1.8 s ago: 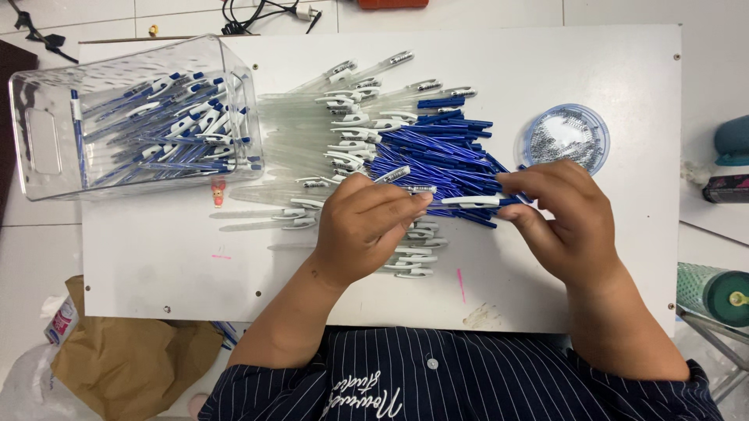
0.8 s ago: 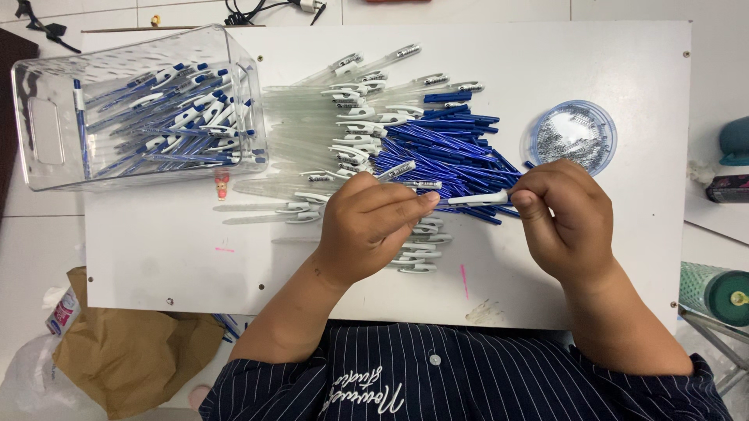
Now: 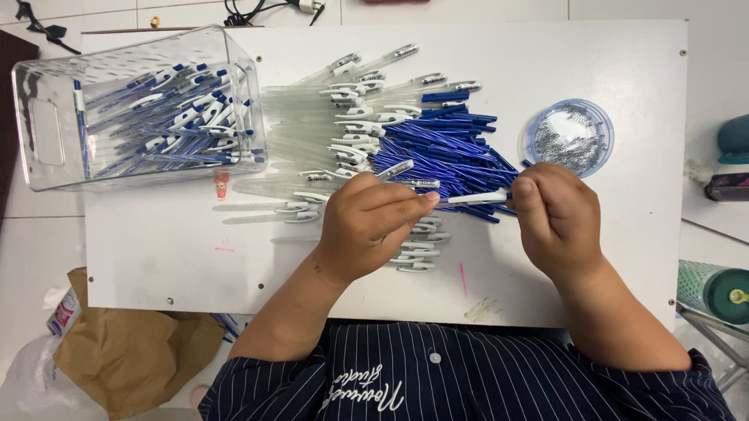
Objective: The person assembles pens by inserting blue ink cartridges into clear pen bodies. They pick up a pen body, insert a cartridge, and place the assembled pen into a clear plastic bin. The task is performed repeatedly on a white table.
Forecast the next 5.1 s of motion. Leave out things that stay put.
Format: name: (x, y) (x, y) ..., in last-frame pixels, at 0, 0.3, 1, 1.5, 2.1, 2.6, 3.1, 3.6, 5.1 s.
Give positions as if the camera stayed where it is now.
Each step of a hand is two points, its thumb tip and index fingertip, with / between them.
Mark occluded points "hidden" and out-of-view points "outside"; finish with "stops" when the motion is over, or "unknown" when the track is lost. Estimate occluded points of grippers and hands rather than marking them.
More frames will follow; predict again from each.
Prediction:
clear pen with white clip and blue cartridge: (448, 200) (450, 202) (169, 124) hidden hidden hidden hidden hidden hidden
clear pen body with white clip: (385, 175) (385, 175) (385, 175) (372, 177) (385, 178) (417, 175) (412, 162) (419, 162) (420, 164)
left hand: (423, 206)/(438, 199) (425, 207)/(441, 200) (159, 138)/(162, 121) (378, 205)/(374, 183) (378, 191)/(391, 177) (414, 184)/(425, 177) (402, 171)/(418, 159) (412, 171)/(426, 160) (406, 175)/(427, 163)
right hand: (525, 174)/(508, 206) (521, 173)/(508, 207) (671, 130)/(643, 131) (588, 136)/(586, 128) (564, 134)/(560, 132) (581, 147)/(573, 147) (556, 118)/(574, 136) (552, 143)/(548, 138) (504, 186)/(497, 178)

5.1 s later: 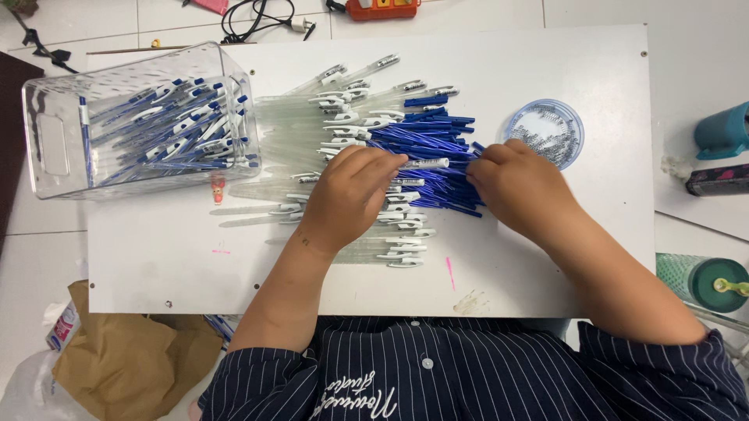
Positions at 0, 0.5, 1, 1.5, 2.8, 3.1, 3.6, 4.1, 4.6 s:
clear pen body with white clip: (405, 164) (405, 165) (416, 175) (394, 155) (410, 172) (415, 178) (423, 184) (225, 126) hidden
thin blue ink cartridge: hidden (522, 157) (479, 163) (396, 155) (408, 172) (414, 179) (421, 184) (225, 126) hidden
dark blue pen plunger: hidden hidden hidden hidden (474, 166) (474, 172) (477, 180) (289, 107) hidden
left hand: (389, 170)/(408, 158) (387, 172)/(402, 159) (398, 176)/(417, 169) (391, 166)/(395, 153) (402, 178)/(408, 162) (411, 184)/(411, 172) (412, 183)/(418, 181) (226, 139)/(229, 120) (319, 168)/(331, 148)
right hand: (484, 181)/(478, 174) (567, 157)/(566, 156) (506, 181)/(509, 164) (496, 151)/(494, 144) (494, 170)/(494, 164) (491, 173)/(484, 170) (488, 170)/(481, 196) (605, 133)/(585, 129) (578, 136)/(574, 135)

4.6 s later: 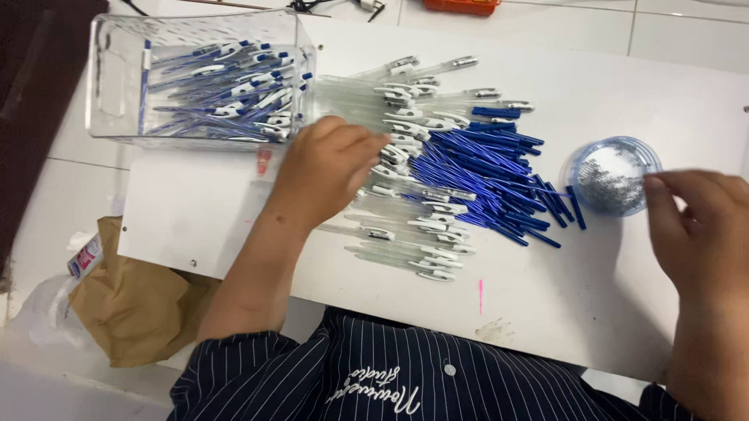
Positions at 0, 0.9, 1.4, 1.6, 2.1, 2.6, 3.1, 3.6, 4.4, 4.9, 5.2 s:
clear pen body with white clip: hidden (462, 180) (462, 185) (461, 186) (470, 205) (459, 194) (464, 193) (491, 254) (465, 182) (461, 185) (462, 187)
thin blue ink cartridge: hidden hidden hidden hidden hidden hidden hidden hidden (530, 200) (514, 197) (512, 199)
left hand: (370, 159)/(389, 142) (463, 178)/(462, 180) (460, 189)/(462, 183) (465, 197)/(471, 177) (470, 218)/(481, 194) (462, 205)/(472, 176) (465, 208)/(474, 176) (488, 255)/(502, 238) (462, 192)/(477, 175) (461, 191)/(473, 172) (458, 193)/(470, 177)
right hand: (654, 182)/(650, 179) (604, 179)/(601, 172) (624, 172)/(628, 177) (641, 168)/(644, 175) (515, 199)/(518, 212) (535, 197)/(539, 175) (549, 203)/(538, 192) (559, 211)/(555, 211) (569, 211)/(565, 205) (551, 199)/(547, 193) (556, 199)/(550, 196)

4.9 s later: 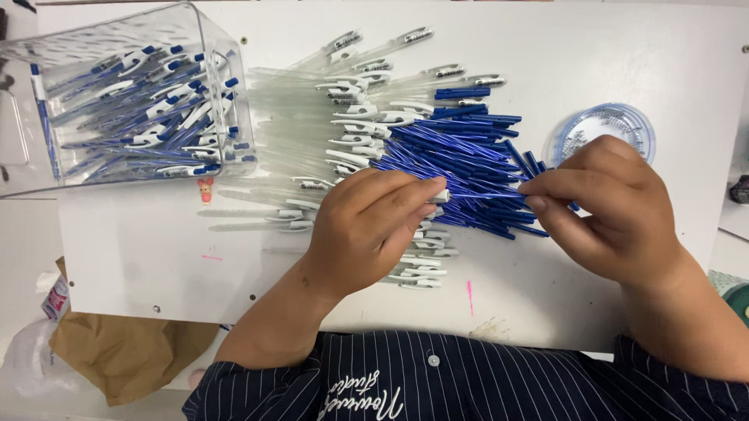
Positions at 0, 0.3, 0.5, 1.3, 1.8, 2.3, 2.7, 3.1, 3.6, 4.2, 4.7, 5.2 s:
clear pen body with white clip: (428, 196) (430, 200) (436, 203) (439, 203) (410, 187) (421, 182) (428, 194) (429, 193) (433, 193) (445, 218) (451, 227) (460, 226)
thin blue ink cartridge: (491, 195) (490, 199) (479, 211) (476, 209) hidden hidden hidden hidden hidden hidden hidden hidden
dark blue pen plunger: hidden hidden hidden hidden hidden hidden (494, 185) (480, 192) (482, 189) (468, 219) (478, 230) hidden
left hand: (430, 201)/(439, 184) (427, 204)/(437, 189) (429, 205)/(452, 200) (422, 206)/(452, 200) (407, 197)/(419, 180) (413, 182)/(430, 173) (423, 194)/(436, 181) (428, 194)/(438, 179) (418, 196)/(440, 179) (442, 224)/(451, 211) (452, 231)/(448, 215) (452, 238)/(461, 219)
right hand: (534, 193)/(529, 188) (539, 193)/(532, 192) (514, 207)/(508, 202) (509, 232)/(491, 164) (512, 139)/(513, 120) (531, 136)/(530, 126) (531, 190)/(518, 181) (523, 194)/(519, 187) (525, 188)/(520, 181) (489, 219)/(480, 213) (481, 231)/(477, 215) (498, 213)/(488, 253)

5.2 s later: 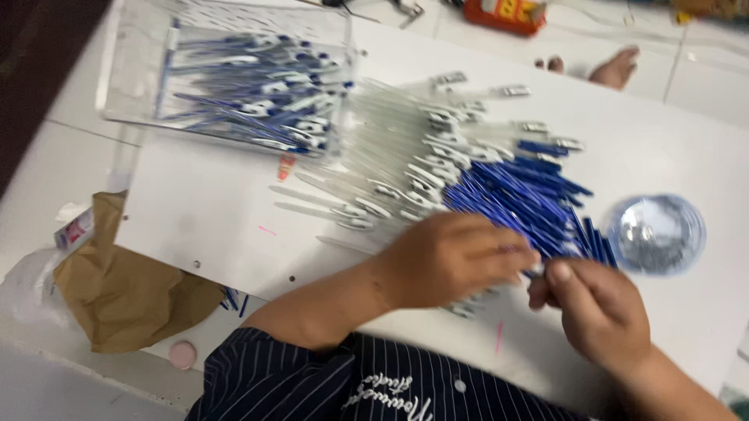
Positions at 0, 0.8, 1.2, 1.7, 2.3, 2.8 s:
clear pen body with white clip: (521, 267) (514, 251) (512, 247) (511, 240) (521, 244) (526, 246)
left hand: (519, 274)/(534, 259) (500, 254)/(518, 244) (499, 248)/(514, 241) (504, 251)/(517, 231) (504, 247)/(526, 236) (509, 249)/(531, 240)
right hand: (555, 265)/(533, 300) (565, 247)/(551, 284) (578, 243)/(557, 273) (572, 256)/(562, 237) (580, 242)/(557, 269) (584, 236)/(562, 278)

